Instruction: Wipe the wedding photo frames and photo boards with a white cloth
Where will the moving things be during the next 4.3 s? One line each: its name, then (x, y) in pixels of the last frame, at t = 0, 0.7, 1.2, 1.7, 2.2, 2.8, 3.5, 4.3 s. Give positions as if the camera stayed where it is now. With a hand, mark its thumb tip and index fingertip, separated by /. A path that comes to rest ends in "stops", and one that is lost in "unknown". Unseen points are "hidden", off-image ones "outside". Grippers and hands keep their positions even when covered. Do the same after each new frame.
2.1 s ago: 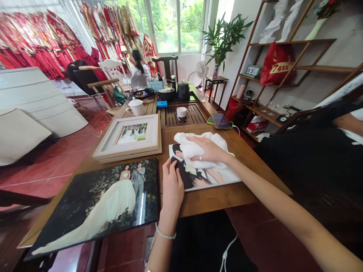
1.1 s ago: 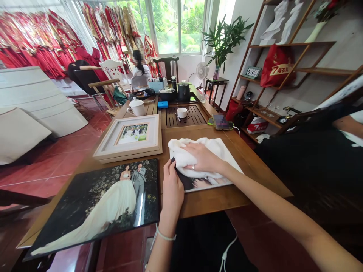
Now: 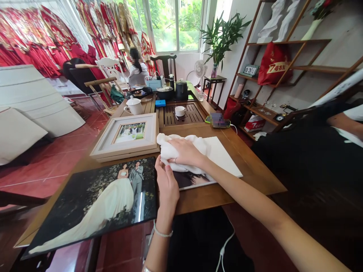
white cloth: (181, 153) (218, 174) (227, 151) (216, 148) (231, 167) (215, 147) (218, 155) (218, 166)
left hand: (166, 164)/(162, 155) (178, 165)/(178, 160) (190, 170)/(178, 159) (177, 166)/(176, 160) (181, 166)/(177, 159) stops
right hand: (168, 161)/(166, 144) (202, 184)/(198, 159) (217, 155)/(214, 136) (204, 154)/(200, 135) (219, 174)/(212, 152) (201, 155)/(198, 137) (206, 159)/(203, 141) (205, 175)/(198, 154)

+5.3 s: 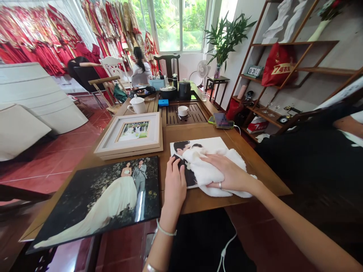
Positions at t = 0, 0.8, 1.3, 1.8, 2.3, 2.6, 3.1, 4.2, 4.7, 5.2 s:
white cloth: (217, 172) (208, 170) (203, 152) (184, 151) (199, 173) (220, 174) (203, 172) (218, 142) (230, 172) (225, 147)
left hand: (181, 166)/(182, 159) (179, 165)/(181, 158) (175, 163)/(174, 156) (174, 165)/(162, 153) (179, 167)/(165, 153) (182, 168)/(170, 153) (188, 171)/(170, 152) (183, 166)/(179, 156) stops
right hand: (205, 185)/(197, 159) (195, 185)/(187, 159) (189, 159)/(181, 139) (176, 162)/(163, 144) (184, 181)/(172, 158) (205, 182)/(194, 158) (183, 180)/(175, 157) (207, 148)/(204, 130) (220, 185)/(207, 162) (213, 152)/(210, 133)

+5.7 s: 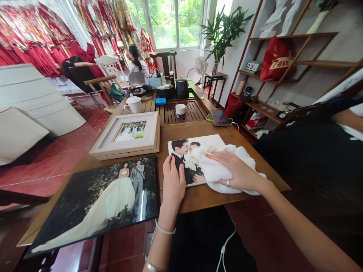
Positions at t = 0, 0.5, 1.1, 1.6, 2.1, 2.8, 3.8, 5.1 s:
white cloth: (228, 168) (218, 145) (220, 166) (210, 146) (211, 170) (199, 151) (199, 150) (183, 153)
left hand: (180, 165)/(176, 155) (182, 165)/(176, 155) (181, 165)/(176, 155) (181, 165)/(177, 155) (177, 166)/(177, 155) (176, 165)/(176, 155) (177, 165)/(175, 155) (173, 163)/(162, 152)
right hand: (215, 178)/(204, 155) (208, 152)/(202, 132) (207, 180)/(196, 162) (201, 154)/(191, 138) (198, 186)/(186, 165) (187, 161)/(180, 143) (188, 159)/(180, 142) (171, 164)/(162, 146)

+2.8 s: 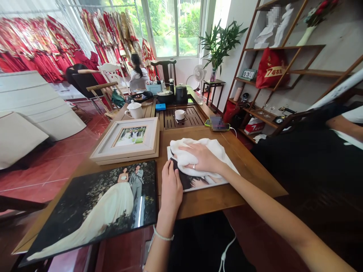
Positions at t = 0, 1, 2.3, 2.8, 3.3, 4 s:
white cloth: (198, 156) (197, 155) (182, 158) (216, 175) (234, 166) (243, 164)
white wedding portrait photo board: (201, 166) (202, 166) (203, 165) (201, 165) (198, 169) (185, 169)
left hand: (176, 170)/(175, 160) (176, 170)/(175, 161) (172, 168)/(162, 157) (172, 168)/(167, 160) (175, 165)/(176, 167) (151, 170)/(153, 166)
right hand: (186, 166)/(179, 148) (187, 164)/(179, 148) (171, 170)/(162, 151) (199, 182)/(192, 159) (219, 164)/(219, 145) (225, 158)/(227, 144)

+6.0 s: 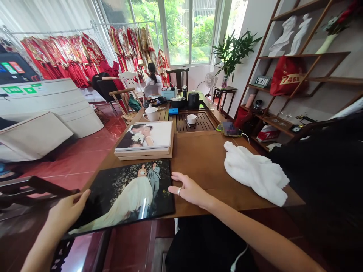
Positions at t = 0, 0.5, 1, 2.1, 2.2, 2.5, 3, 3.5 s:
white cloth: (256, 172) (256, 172) (251, 167) (244, 156) (243, 155) (242, 155) (233, 157) (238, 169)
black wedding photo board: (128, 193) (162, 210) (193, 204) (214, 163) stops
right hand: (168, 189)/(170, 175) (208, 195)/(205, 178) (247, 167)/(249, 152) (237, 153)/(237, 144) (236, 152)/(238, 140) (234, 152)/(232, 140) (220, 158)/(217, 145) (226, 169)/(222, 155)

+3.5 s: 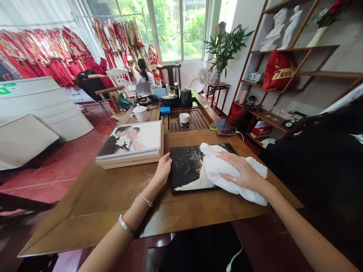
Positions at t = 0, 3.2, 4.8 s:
white cloth: (233, 173) (278, 173) (278, 173)
white wedding portrait photo board: (132, 140) (163, 105) (209, 161)
black wedding photo board: (204, 167) (118, 203) (118, 203)
left hand: (175, 159)/(175, 152) (171, 104)/(161, 79) (189, 185)/(182, 169)
right hand: (221, 173)/(216, 157) (184, 147)/(183, 146) (228, 152)/(228, 156)

